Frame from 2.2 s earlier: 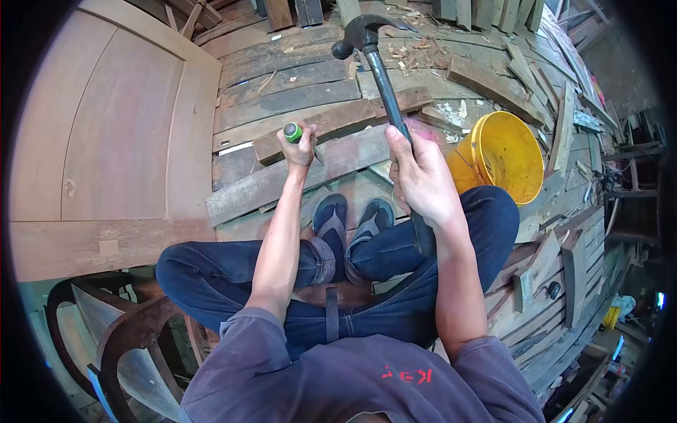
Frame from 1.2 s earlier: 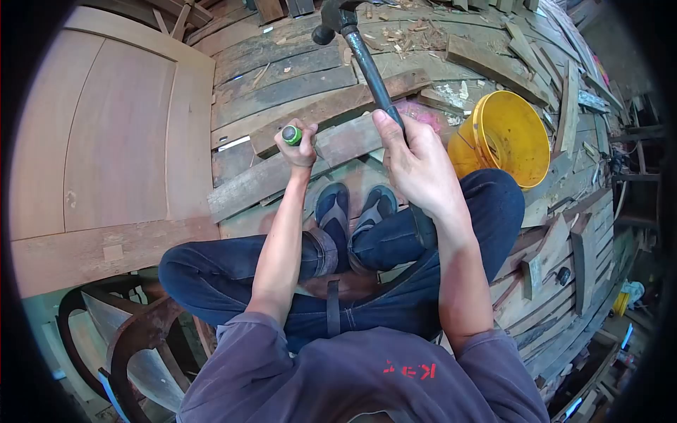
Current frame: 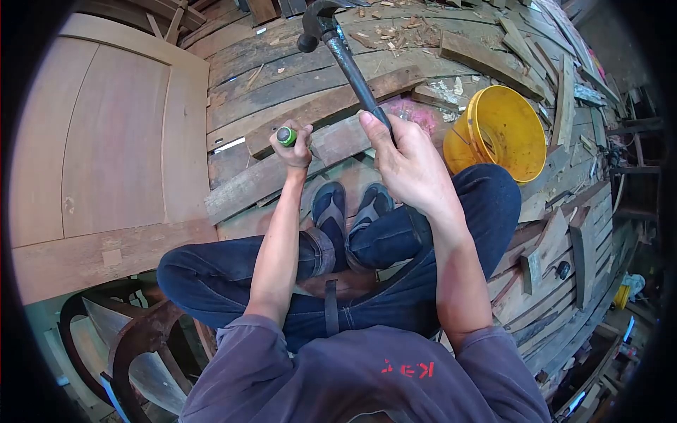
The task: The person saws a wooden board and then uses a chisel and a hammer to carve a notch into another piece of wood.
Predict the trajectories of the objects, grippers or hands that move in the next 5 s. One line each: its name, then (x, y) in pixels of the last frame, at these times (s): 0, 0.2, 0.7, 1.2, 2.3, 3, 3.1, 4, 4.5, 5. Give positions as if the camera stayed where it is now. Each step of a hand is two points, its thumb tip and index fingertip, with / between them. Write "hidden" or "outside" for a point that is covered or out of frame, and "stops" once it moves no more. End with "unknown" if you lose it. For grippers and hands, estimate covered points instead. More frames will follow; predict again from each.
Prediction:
claw hammer: (366, 98) (364, 101) (328, 153) (331, 137) (328, 154) (362, 92) (370, 88) (383, 87) (380, 90) (380, 92)
green-handled chisel: (288, 139) (290, 137) (299, 132) (298, 126) (307, 129) (269, 139) (263, 133) (281, 137) (282, 131) (277, 122)
left hand: (304, 126)/(302, 136) (307, 126)/(304, 136) (308, 123)/(310, 128) (312, 120)/(308, 128) (318, 122)/(312, 130) (263, 118)/(259, 126) (257, 115)/(253, 126) (291, 122)/(288, 132) (287, 112)/(285, 122) (276, 100)/(270, 110)
right hand: (365, 115)/(378, 151) (364, 117)/(378, 150) (340, 173)/(364, 186) (347, 175)/(374, 189) (341, 188)/(365, 191) (361, 107)/(367, 142) (368, 99)/(374, 136) (378, 97)/(384, 137) (376, 100)/(382, 138) (375, 103)/(382, 138)

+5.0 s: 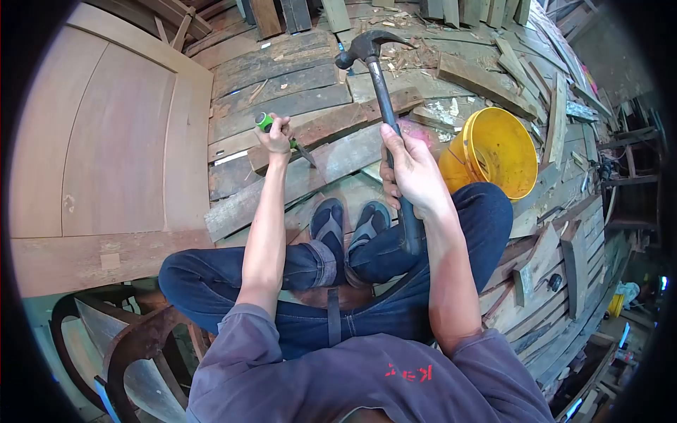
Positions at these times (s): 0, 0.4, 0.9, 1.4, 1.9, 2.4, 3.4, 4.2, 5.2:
claw hammer: (388, 116) (386, 116) (385, 117) (383, 117) (385, 117) (386, 118) (348, 149) (306, 118) (370, 128)
green-handled chisel: (284, 137) (281, 133) (281, 131) (283, 132) (279, 138) (283, 138) (293, 132) stops
left hand: (283, 116)/(277, 126) (280, 110)/(275, 119) (279, 110)/(276, 113) (283, 111)/(278, 119) (275, 118)/(270, 127) (283, 121)/(279, 129) (307, 126)/(307, 132) stops
right hand: (384, 126)/(389, 159) (383, 127)/(387, 160) (382, 128)/(387, 163) (381, 129)/(386, 164) (383, 130)/(385, 165) (384, 130)/(387, 169) (351, 169)/(368, 186) (317, 164)/(337, 170) (370, 145)/(378, 174)

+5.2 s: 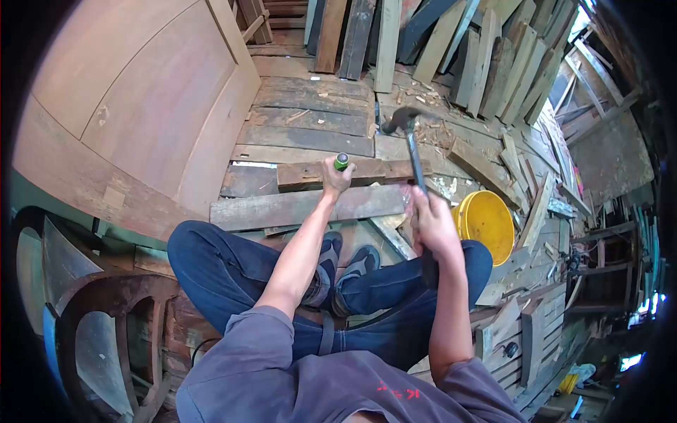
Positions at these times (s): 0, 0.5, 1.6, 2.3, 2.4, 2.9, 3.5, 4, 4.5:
claw hammer: (419, 178) (427, 182) (431, 176) (429, 178) (430, 177) (426, 178) (406, 185) (418, 184) (418, 185)
green-handled chisel: (341, 164) (318, 171) (329, 175) (325, 175) (325, 175) (330, 172) (337, 162) (318, 171) (328, 163)
left hand: (352, 163)/(349, 168) (323, 157)/(317, 161) (338, 165)/(333, 171) (332, 163)/(328, 170) (332, 163)/(328, 169) (340, 167)/(339, 172) (350, 161)/(348, 167) (319, 155)/(317, 158) (334, 149)/(334, 153)
right hand: (416, 189)/(413, 211) (425, 191)/(421, 213) (429, 190)/(424, 214) (428, 192)/(424, 217) (428, 191)/(425, 217) (425, 193)/(420, 217) (407, 203)/(410, 225) (419, 200)/(416, 224) (419, 202)/(419, 227)

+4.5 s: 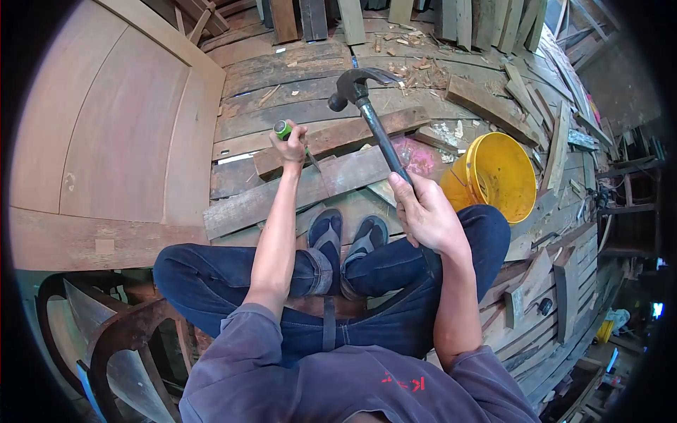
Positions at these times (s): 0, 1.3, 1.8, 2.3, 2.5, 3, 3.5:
claw hammer: (388, 151) (375, 166) (346, 160) (337, 131) (343, 180) (356, 175) (358, 172)
green-handled chisel: (294, 143) (301, 144) (309, 144) stops
left hand: (296, 125)/(297, 130) (312, 137)/(312, 143) (322, 140)/(324, 143) (327, 140)/(326, 144) (325, 140)/(324, 144) (322, 137)/(324, 140) (325, 143)/(325, 147)
right hand: (392, 175)/(401, 205) (378, 189)/(389, 215) (347, 191)/(364, 206) (336, 177)/(358, 184) (350, 204)/(369, 209) (363, 202)/(380, 210) (362, 190)/(375, 205)

